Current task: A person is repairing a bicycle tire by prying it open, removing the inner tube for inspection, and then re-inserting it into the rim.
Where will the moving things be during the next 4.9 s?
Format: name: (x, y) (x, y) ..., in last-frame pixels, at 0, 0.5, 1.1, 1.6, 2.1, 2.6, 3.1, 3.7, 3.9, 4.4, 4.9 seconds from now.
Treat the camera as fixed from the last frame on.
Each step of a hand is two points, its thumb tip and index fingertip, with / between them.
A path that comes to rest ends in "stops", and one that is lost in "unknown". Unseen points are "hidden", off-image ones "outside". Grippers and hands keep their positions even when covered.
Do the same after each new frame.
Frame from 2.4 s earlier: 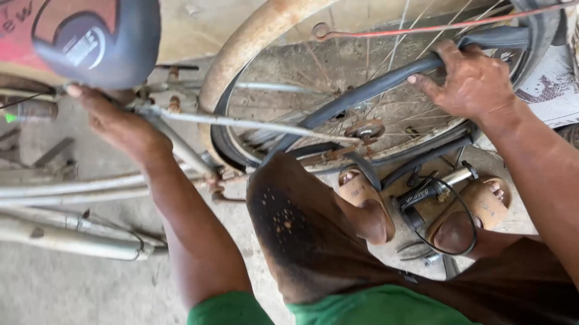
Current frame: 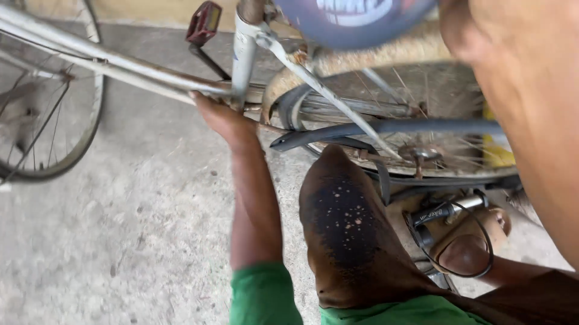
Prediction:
silver bicycle: (303, 77) (360, 66) (314, 46) (314, 46) (314, 44) (331, 53) (346, 45) (356, 51) (360, 49) (355, 52) (354, 61)
black rubber inner tube: hidden hidden (492, 82) (533, 61) (540, 53) (564, 65) (568, 70) outside outside (546, 102) (525, 98)
left hand: (194, 91)/(196, 92) (337, 3)/outside (459, 114)/(457, 72) (489, 61)/(493, 59) (551, 16)/outside outside outside outside outside (569, 122)/(557, 118) outside

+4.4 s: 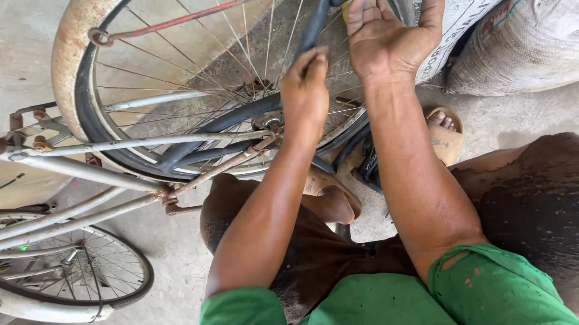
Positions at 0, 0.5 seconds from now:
silver bicycle: (127, 144) (139, 144)
black rubber inner tube: (306, 45) (285, 58)
left hand: (323, 59)/(330, 49) outside
right hand: outside outside/(399, 18)

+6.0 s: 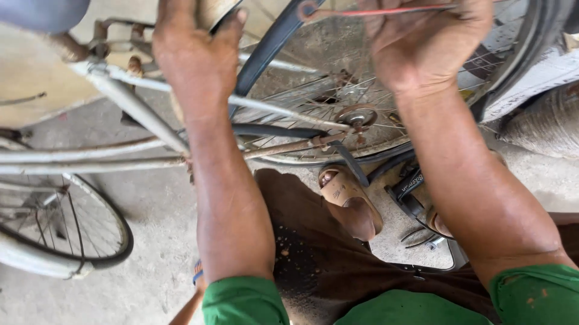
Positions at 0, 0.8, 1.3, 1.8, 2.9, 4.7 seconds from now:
silver bicycle: (172, 88) (192, 94) (210, 98) (210, 98) (210, 98) (179, 88)
black rubber inner tube: (267, 50) (267, 50) (267, 50) (267, 50) (267, 50) (216, 112)
small green box: hidden hidden outside (413, 82) outside hidden
left hand: (248, 15)/outside outside/(134, 291) outside (542, 152)/(561, 72) (344, 45)/(341, 27) (240, 27)/(254, 8)

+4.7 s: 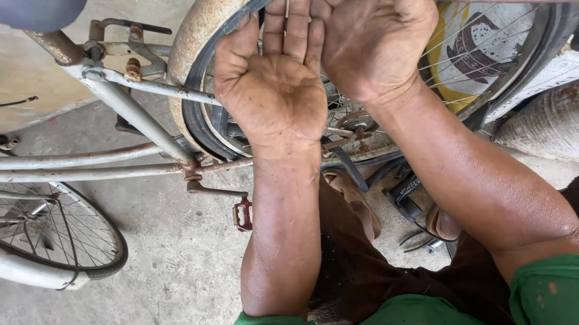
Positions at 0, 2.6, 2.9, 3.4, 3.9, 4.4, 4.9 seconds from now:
silver bicycle: (181, 92) (210, 98) (210, 98) (210, 98) (210, 98) (210, 98) (267, 90)
black rubber inner tube: (220, 117) (222, 51) (224, 68) (210, 84) (210, 66) (202, 58) (203, 60)
left hand: (248, 28)/(262, 10) (248, 23)/(270, 12) (325, 65)/(315, 65) (362, 107)/(356, 116) (478, 153)/(451, 115) (433, 129)/(431, 108) (447, 140)/(462, 123)

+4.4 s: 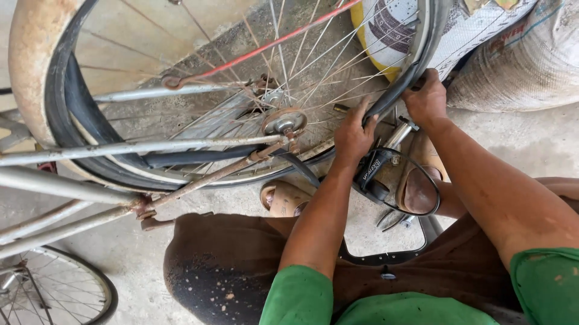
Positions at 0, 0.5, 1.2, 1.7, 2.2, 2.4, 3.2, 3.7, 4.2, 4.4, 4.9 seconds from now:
silver bicycle: (145, 146) (146, 145) (142, 151) (144, 153) (146, 151) (141, 150) (140, 152) (121, 151) stops
black rubber inner tube: (89, 113) (92, 114) (93, 120) (89, 120) (92, 120) (93, 122) (94, 123) (179, 160) (175, 176) (170, 182) (194, 167)
left hand: (374, 114)/(368, 93) (393, 120)/(403, 100) (405, 129)/(401, 112) (377, 120)/(385, 106) (357, 136)/(350, 128) (352, 163)/(343, 145) (334, 162)/(324, 155) (236, 173)/(229, 176) (208, 163)/(198, 171) (189, 178)/(186, 195) (232, 163)/(212, 169)
right hand: (399, 91)/(418, 79) (416, 101)/(428, 87) (397, 105)/(408, 91) (376, 92)/(404, 78) (406, 139)/(399, 107) (396, 140)/(380, 122) (362, 143)/(352, 131) (318, 170)/(319, 159) (280, 171)/(286, 157) (279, 172)/(284, 160) (276, 167)/(277, 154)

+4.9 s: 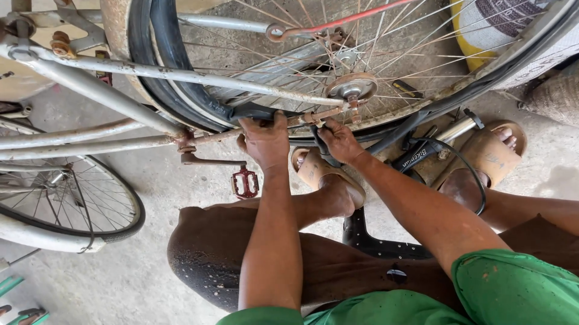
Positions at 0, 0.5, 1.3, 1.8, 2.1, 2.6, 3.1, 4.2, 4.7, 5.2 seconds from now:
silver bicycle: (181, 76) (181, 76) (193, 78) (206, 79) (204, 80) (211, 83) (210, 82) (234, 41) (253, 72) (231, 108)
black rubber inner tube: (240, 112) (191, 140) (198, 143) (195, 140) (192, 140) (187, 136) (181, 135) (176, 134) (216, 145) (215, 158)
left hand: (278, 116)/(257, 118) (237, 129)/(229, 144) (299, 128)/(303, 131) (375, 151)/(368, 131) (379, 149)/(368, 132) (381, 115)/(379, 106) (397, 92)/(397, 107) (421, 48)/(423, 78) (427, 67)/(434, 87) (395, 75)/(400, 91)
right hand: (319, 131)/(322, 118) (323, 159)/(325, 143) (397, 128)/(398, 127) (396, 139)/(400, 131) (391, 136)/(391, 118) (429, 104)/(448, 107) (433, 113)/(453, 107) (470, 93)/(514, 75) (493, 102)/(533, 67) (480, 98)/(502, 66)

